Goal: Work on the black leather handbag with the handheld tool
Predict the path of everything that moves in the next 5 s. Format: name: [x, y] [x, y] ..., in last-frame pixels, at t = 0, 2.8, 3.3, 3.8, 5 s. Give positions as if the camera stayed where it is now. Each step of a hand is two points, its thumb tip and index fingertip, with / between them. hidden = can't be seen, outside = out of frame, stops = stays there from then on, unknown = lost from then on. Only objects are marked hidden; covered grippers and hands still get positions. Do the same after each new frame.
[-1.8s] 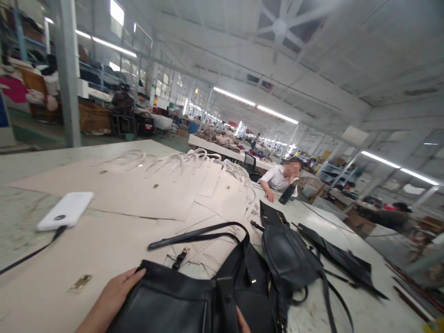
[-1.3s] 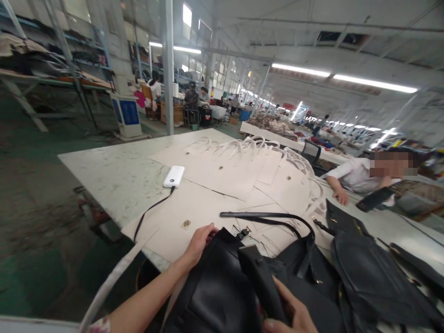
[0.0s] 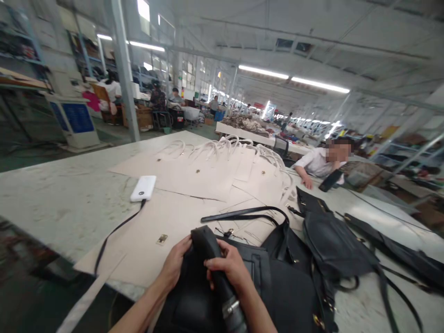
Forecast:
black leather handbag: [232, 287] [263, 282] [261, 277] [250, 268] [245, 259]
black handheld tool with hose: [215, 268] hidden hidden [234, 332] [204, 305]
left hand: [197, 242]/[202, 232] [252, 272]/[255, 252] [252, 222]/[259, 206] [175, 247]/[179, 239] [187, 247]/[191, 238]

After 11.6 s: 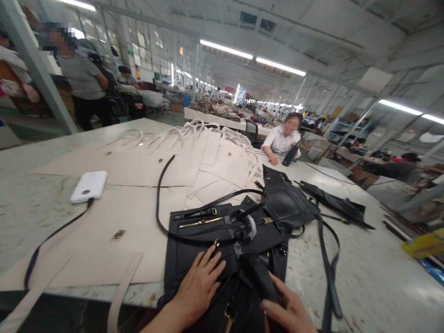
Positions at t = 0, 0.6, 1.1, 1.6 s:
black leather handbag: [219, 245] [213, 237] [210, 241] [206, 244]
black handheld tool with hose: [261, 279] [240, 252] [233, 213] [232, 217]
right hand: [263, 292]/[258, 268] [245, 259]/[238, 250] [229, 202]/[228, 207] [227, 204]/[229, 209]

